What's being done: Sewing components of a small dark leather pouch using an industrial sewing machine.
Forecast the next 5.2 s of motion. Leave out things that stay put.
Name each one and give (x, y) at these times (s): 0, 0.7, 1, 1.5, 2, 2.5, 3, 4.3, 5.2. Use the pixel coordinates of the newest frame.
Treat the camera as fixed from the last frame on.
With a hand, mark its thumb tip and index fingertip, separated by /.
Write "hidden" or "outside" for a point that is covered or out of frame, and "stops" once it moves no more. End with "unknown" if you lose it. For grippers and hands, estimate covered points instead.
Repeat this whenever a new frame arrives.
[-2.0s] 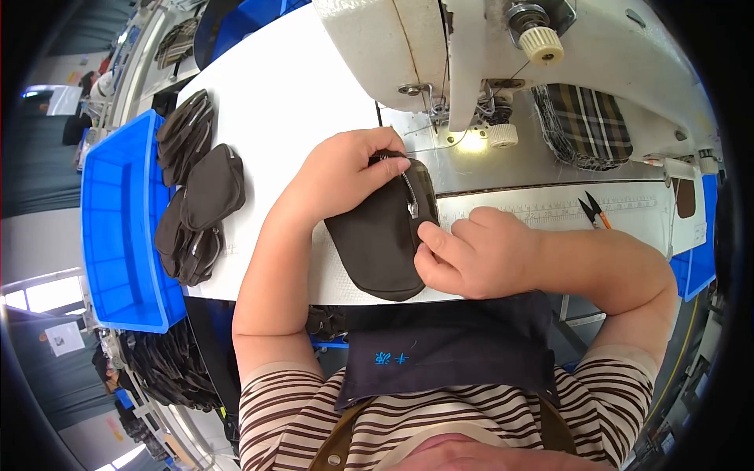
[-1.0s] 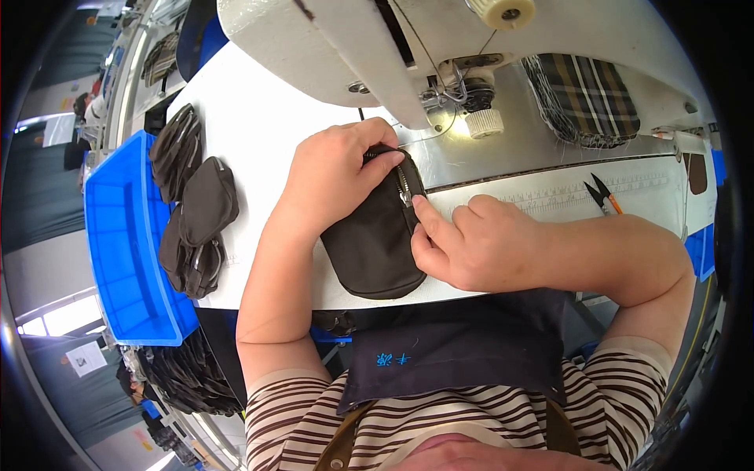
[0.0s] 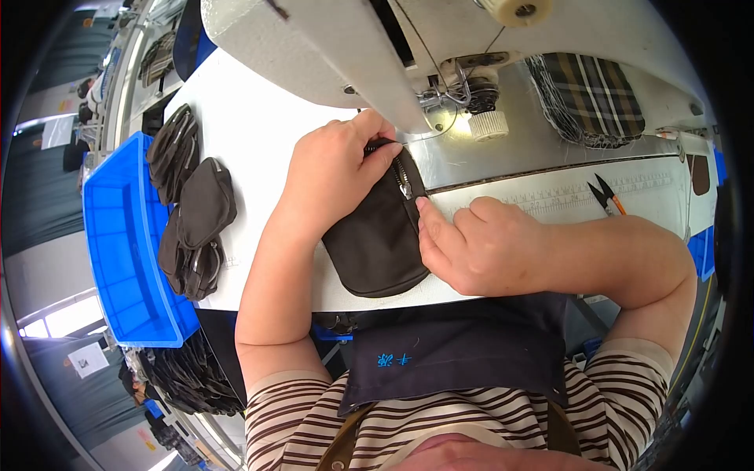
small dark brown zippered pouch: (376, 218) (375, 218) (376, 203) (377, 160) (380, 149) (375, 143) (373, 131) (365, 132) (363, 131)
left hand: (392, 148)/(380, 134) (393, 149)/(382, 142) (389, 131)/(379, 121) (396, 75)/(399, 64) (363, 101)/(364, 91) (419, 170)/(415, 129) (399, 173)/(404, 125) (398, 165)/(411, 139) (410, 155)/(420, 127)
right hand: (449, 244)/(442, 228) (449, 243)/(445, 227) (454, 221)/(445, 208) (463, 172)/(440, 149) (461, 156)/(436, 137) (460, 153)/(435, 137) (468, 139)/(443, 123) (463, 180)/(436, 159) (464, 164)/(450, 152)

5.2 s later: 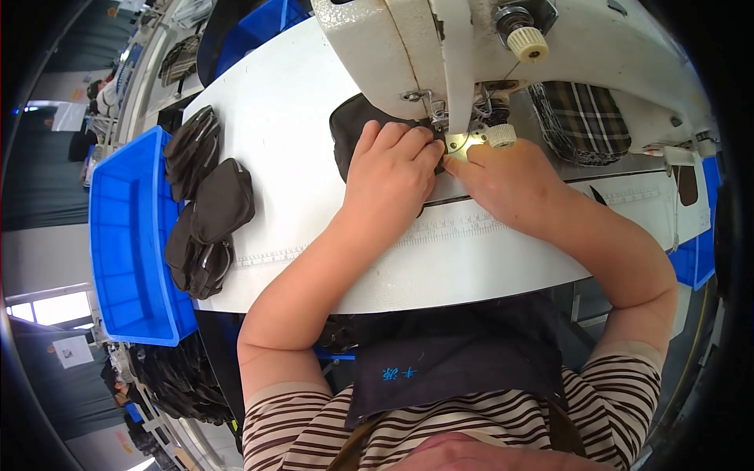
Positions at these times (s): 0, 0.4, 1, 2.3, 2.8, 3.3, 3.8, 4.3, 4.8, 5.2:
small dark brown zippered pouch: (384, 146) (385, 133) (383, 134) (385, 134) (379, 130) (377, 137) (376, 128) (377, 130) stops
left hand: (425, 171)/(435, 146) (421, 175)/(434, 143) (418, 152)/(424, 138) (407, 160)/(425, 143) (406, 149)/(419, 135) (408, 160)/(390, 141) (397, 163)/(390, 144) (403, 175)/(421, 142) (413, 154)/(423, 141) (411, 155)/(424, 143)
right hand: (472, 182)/(460, 170) (476, 176)/(454, 158) (472, 176)/(459, 166) (475, 187)/(447, 161) (472, 177)/(444, 153) (469, 173)/(444, 149) (465, 177)/(435, 154) (460, 178)/(435, 163) stops

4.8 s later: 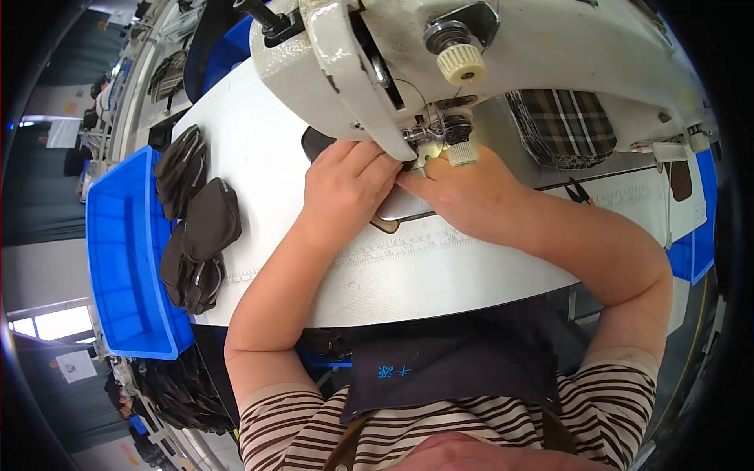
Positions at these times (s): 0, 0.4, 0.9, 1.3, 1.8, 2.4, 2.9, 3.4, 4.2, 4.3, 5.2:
small dark brown zippered pouch: (355, 153) (352, 152) (351, 153) (353, 153) (352, 154) (352, 162) (353, 157) (356, 155) (356, 168) stops
left hand: (390, 168)/(398, 156) (389, 168)/(401, 157) (385, 174)/(400, 160) (379, 179)/(401, 162) (387, 178)/(411, 157) (387, 184)/(400, 167) (388, 189)/(399, 175) (390, 182)/(408, 157) (392, 180)/(400, 154) (392, 187)/(395, 160) (384, 178)/(386, 171)
right hand: (435, 192)/(414, 182) (435, 192)/(410, 179) (435, 195)/(419, 185) (436, 195)/(418, 183) (440, 194)/(415, 183) (437, 201)/(418, 186) (437, 200)/(419, 185) (441, 203)/(422, 182) (456, 192)/(428, 167) (453, 190)/(425, 165) (448, 191)/(426, 167)

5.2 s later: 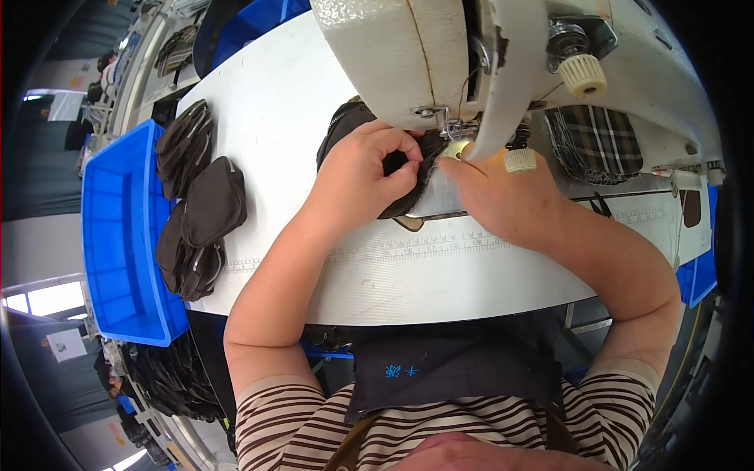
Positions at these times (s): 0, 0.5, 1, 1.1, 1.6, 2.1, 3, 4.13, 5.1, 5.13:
small dark brown zippered pouch: (378, 158) (377, 158) (388, 174) (388, 174) (388, 174) (388, 173) (390, 168) (386, 173) (381, 155) (381, 154)
left hand: (409, 171)/(411, 164) (414, 173)/(413, 166) (427, 175)/(437, 156) (425, 175)/(441, 152) (422, 176)/(443, 151) (419, 160)/(430, 147) (426, 219)/(449, 158) (414, 215)/(448, 182) (423, 182)/(445, 150) (424, 179)/(443, 147)
right hand: (471, 190)/(453, 163) (471, 192)/(446, 169) (476, 197)/(457, 176) (477, 201)/(458, 177) (478, 206)/(460, 182) (478, 210)/(457, 182) (480, 185)/(460, 164) (472, 234)/(463, 207) (470, 217)/(457, 187) (470, 215)/(457, 186)

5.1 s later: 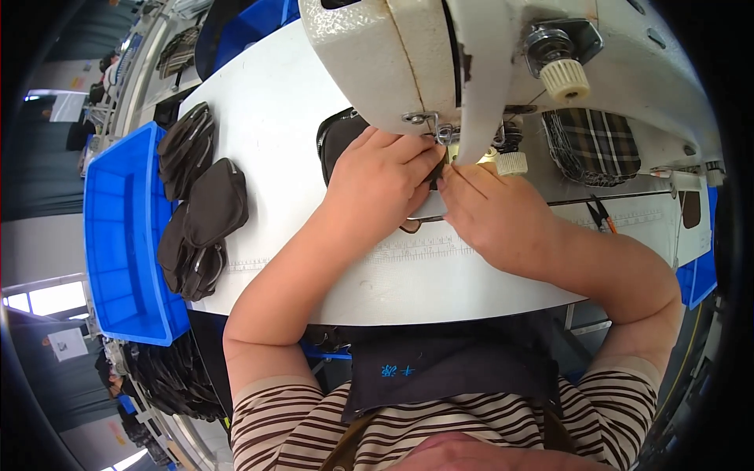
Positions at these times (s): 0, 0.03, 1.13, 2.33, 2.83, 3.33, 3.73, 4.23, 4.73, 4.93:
small dark brown zippered pouch: (379, 158) (379, 157) (383, 141) (391, 141) (386, 141) (384, 140) (384, 143) (384, 148) stops
left hand: (420, 185)/(442, 153) (421, 182)/(440, 150) (424, 146)/(426, 134) (433, 152)/(434, 135) (436, 164)/(439, 136) (432, 163)/(448, 139) (431, 166)/(445, 149) (428, 167)/(433, 157) (417, 172)/(425, 160) (414, 172)/(427, 160)
right hand: (467, 218)/(454, 190) (467, 217)/(454, 188) (467, 164)/(463, 162) (460, 154)/(472, 155) (455, 165)/(466, 164) (469, 163)/(469, 163) (475, 155)/(468, 162) (475, 192)/(460, 183) (467, 202)/(439, 180) (467, 203)/(438, 177)

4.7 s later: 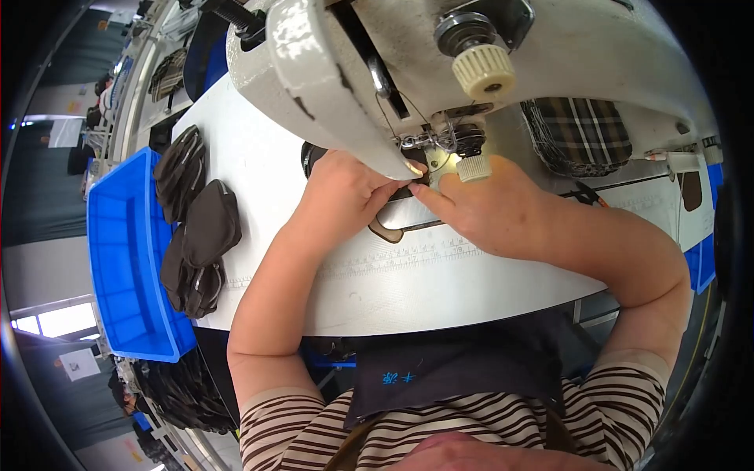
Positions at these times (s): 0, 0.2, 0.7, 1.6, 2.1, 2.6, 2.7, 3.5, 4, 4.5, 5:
small dark brown zippered pouch: (363, 164) (360, 163) (362, 158) (356, 147) (352, 146) (347, 150) (348, 157) (349, 169) stops
left hand: (398, 181)/(405, 167) (395, 181)/(407, 167) (404, 182)/(409, 169) (399, 160)/(405, 150) (396, 156)/(402, 147) (391, 168)/(392, 154) (395, 174)/(394, 160) (399, 167)/(396, 159) (394, 176)/(400, 159) (400, 177)/(405, 164) (401, 172)/(403, 163)
right hand: (451, 206)/(420, 187) (452, 207)/(420, 184) (449, 206)/(429, 185) (457, 198)/(421, 172) (456, 191)/(421, 166) (446, 190)/(411, 164) (451, 187)/(421, 165) (446, 188)/(431, 177) (448, 197)/(442, 190) (449, 192)/(441, 186) (445, 194)/(435, 185)

